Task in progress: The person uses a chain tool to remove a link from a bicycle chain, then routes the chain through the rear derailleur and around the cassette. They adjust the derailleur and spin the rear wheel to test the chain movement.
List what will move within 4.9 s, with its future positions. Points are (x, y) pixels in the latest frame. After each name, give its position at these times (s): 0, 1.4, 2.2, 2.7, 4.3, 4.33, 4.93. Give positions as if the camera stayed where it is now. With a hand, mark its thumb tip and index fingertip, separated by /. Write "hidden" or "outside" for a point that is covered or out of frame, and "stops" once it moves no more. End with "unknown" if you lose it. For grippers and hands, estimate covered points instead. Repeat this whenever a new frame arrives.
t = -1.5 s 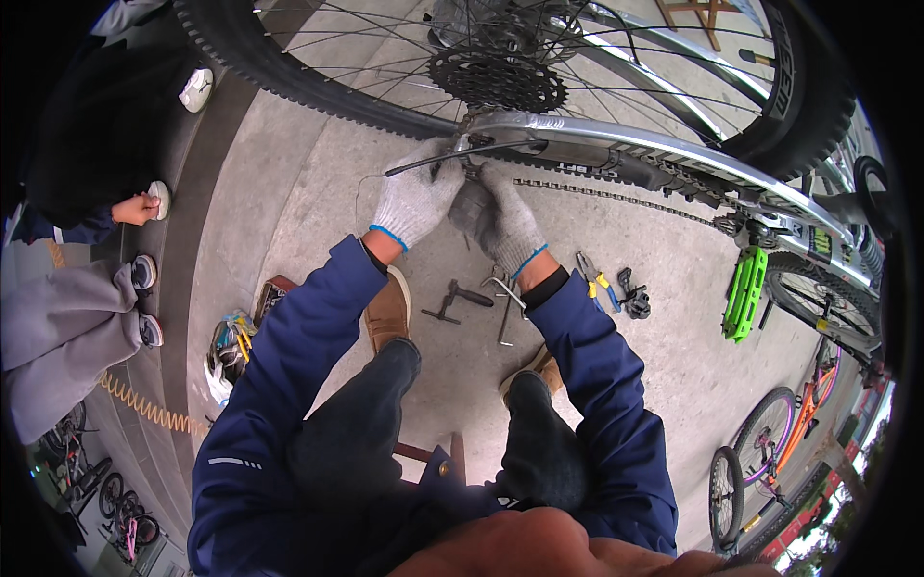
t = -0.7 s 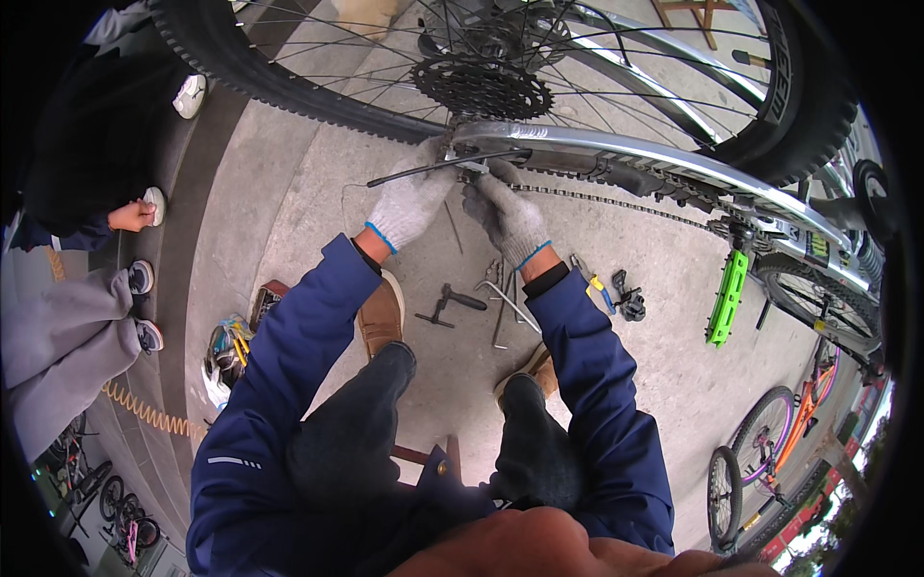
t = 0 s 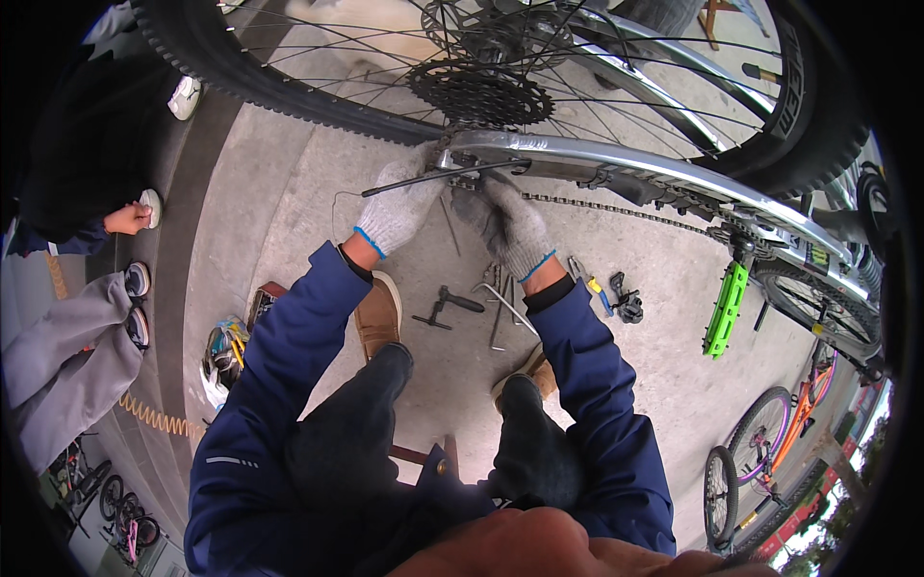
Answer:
bicycle chain: (606, 208) (601, 203) (601, 203) (606, 206) (620, 197) (622, 197) (621, 189)
left hand: (445, 181)/(444, 152) (440, 179)/(429, 166) (441, 176)/(429, 157) (446, 169)/(430, 148) (465, 175)/(455, 163) (466, 174)/(456, 162) (457, 160)/(470, 153)
right hand: (489, 184)/(474, 169) (489, 180)/(472, 166) (488, 177)/(469, 164) (492, 178)/(480, 159) (480, 156)/(469, 150) (480, 154)/(469, 150) (487, 141)/(479, 141)

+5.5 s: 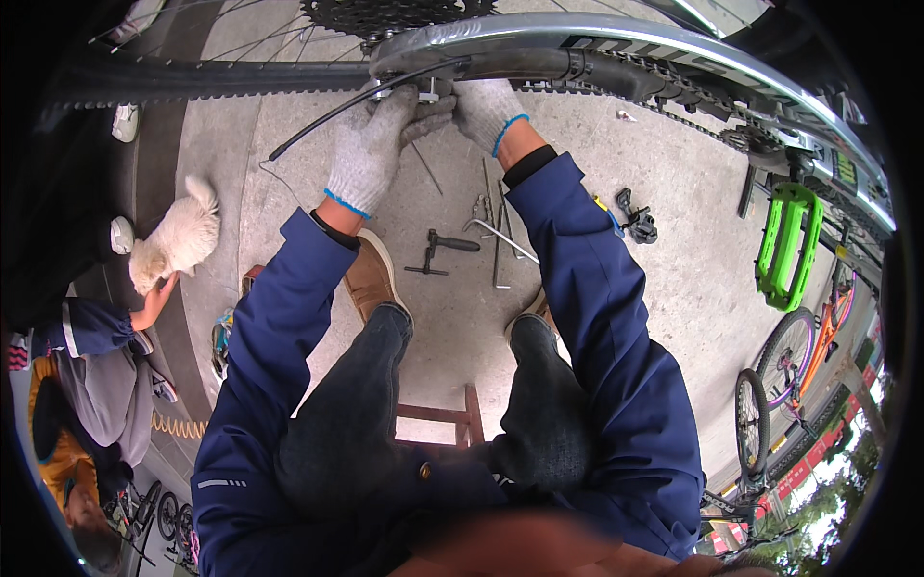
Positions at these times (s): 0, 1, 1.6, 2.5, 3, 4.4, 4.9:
right hand: (431, 83)/(431, 83) (444, 62)/(433, 59) (420, 92)/(418, 80) (437, 84)/(433, 76) (425, 82)/(424, 76) (428, 88)/(426, 68) (453, 67)/(454, 60)

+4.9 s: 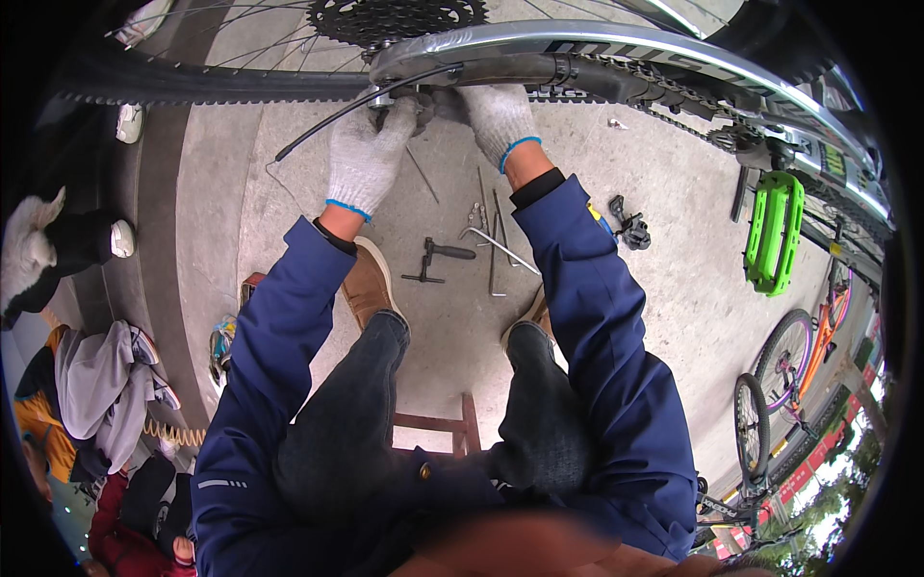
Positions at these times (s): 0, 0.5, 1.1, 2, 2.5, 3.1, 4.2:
bicycle chain: (606, 101) (593, 100) (570, 96) (585, 95) (581, 94) (581, 96) (507, 96)
rear derailleur: (407, 107) (391, 108) (381, 91) (399, 86) (399, 92) stops
left hand: (406, 104)/(414, 96) (421, 114)/(409, 104) (387, 84)/(394, 65) (404, 70)/(404, 56) (409, 68)/(406, 57) (412, 65)/(408, 54) (395, 77)/(405, 66)
right hand: (449, 78)/(450, 72) (511, 120)/(496, 114) (706, 257)/(700, 227) (497, 13)/(536, 26) (511, 30)/(540, 36) (509, 11)/outside (409, 40)/(379, 20)

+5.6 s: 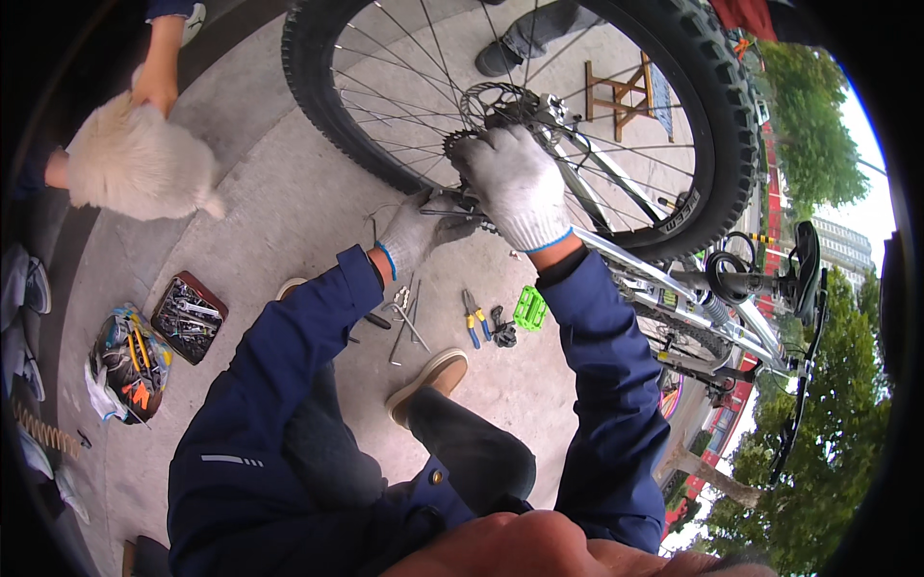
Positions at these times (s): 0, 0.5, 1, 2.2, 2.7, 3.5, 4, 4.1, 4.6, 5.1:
bicycle chain: (488, 225) (499, 233) (544, 251) (518, 239) (522, 242) (508, 234) (524, 251) (522, 249) (498, 186) (490, 169)
rear derailleur: (453, 206) (466, 204) hidden (438, 203) (436, 192) (449, 195) (461, 203) stops
left hand: (449, 194)/(459, 195) (463, 178)/(453, 158) (413, 153)/(417, 134) (425, 184)/(437, 188) (438, 203)/(422, 202) (444, 180)/(444, 175) (460, 192)/(458, 181) (461, 193)/(458, 180) (462, 179)/(461, 158) (462, 173)/(458, 155)
right hand: (470, 169)/(463, 151) (481, 183)/(489, 159) (443, 181)/(451, 166) (450, 176)/(416, 171) (444, 180)/(424, 171) (530, 270)/(529, 260) (532, 188)/(542, 207) (530, 191)/(543, 206) (537, 200)/(532, 177) (523, 182)/(522, 158)

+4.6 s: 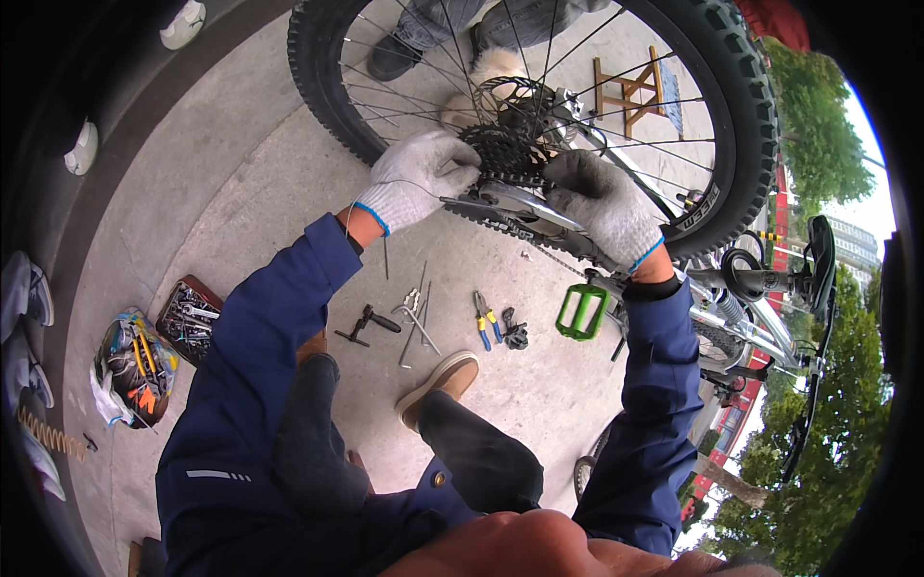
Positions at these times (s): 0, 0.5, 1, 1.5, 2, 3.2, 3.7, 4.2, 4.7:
bicycle chain: (513, 183) (506, 167) (510, 160) (509, 157) (532, 238) (554, 249) (575, 266) (567, 262) (577, 299)
rear derailleur: (474, 202) (474, 202) (474, 202) (474, 202) (474, 202) (478, 198) (486, 201) (486, 206) (476, 225)
green pedal with black crank: (582, 312) (582, 312) (582, 312) (582, 312) (582, 312) (547, 305) (548, 303) (552, 305) (566, 339)
rear bicycle wheel with cassette: (510, 133) (510, 133) (510, 133) (510, 133) (510, 133) (486, 128) (475, 119) (482, 122) (540, 149)
left hand: (475, 177)/(474, 155) (475, 170)/(471, 152) (464, 153)/(466, 133) (463, 158)/(457, 140) (464, 161)/(457, 148) (430, 159)/(435, 150) (415, 164)/(418, 153) (397, 156)/(397, 137) (274, 255)/(272, 242)
right hand: (554, 197)/(548, 174) (539, 179)/(538, 154) (546, 184)/(548, 168) (546, 180)/(548, 168) (602, 220)/(608, 204) (529, 305)/(553, 298) (529, 303)/(546, 295) (527, 302)/(548, 295) (565, 335)/(589, 324)

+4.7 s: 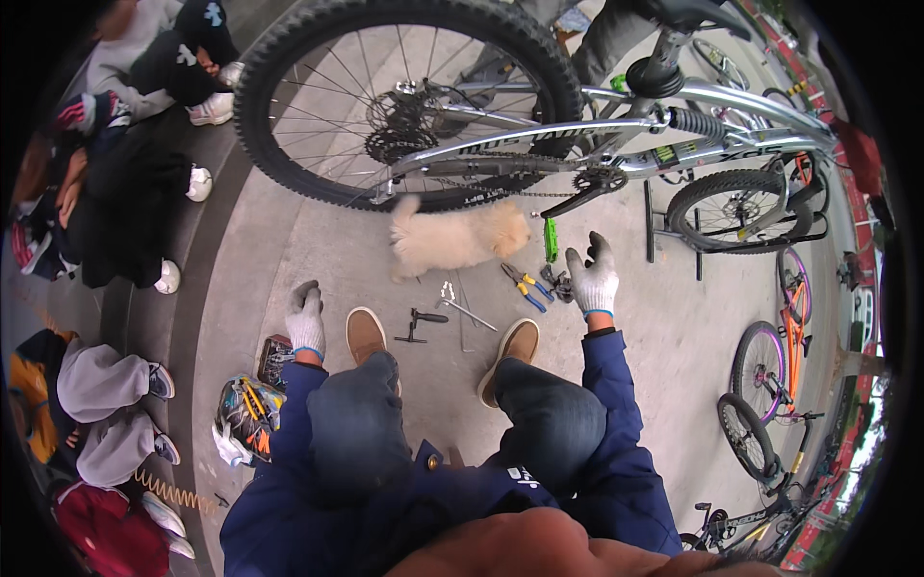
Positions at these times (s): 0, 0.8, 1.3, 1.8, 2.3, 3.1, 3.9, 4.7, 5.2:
left hand: (313, 288)/(313, 283) (238, 300)/(245, 283) (250, 327)/(262, 304) (247, 337)/(261, 312) (231, 353)/(247, 328) (227, 361)/(248, 337) (231, 372)/(253, 347) (219, 380)/(239, 356) (183, 391)/(202, 367)
right hand: (570, 252)/(594, 233) (518, 272)/(532, 255) (518, 274)/(526, 260) (524, 300)/(530, 284) (529, 319)/(532, 304) (508, 324)/(513, 310) (515, 298)/(523, 297) (558, 255)/(566, 252) (315, 324)/(317, 309)

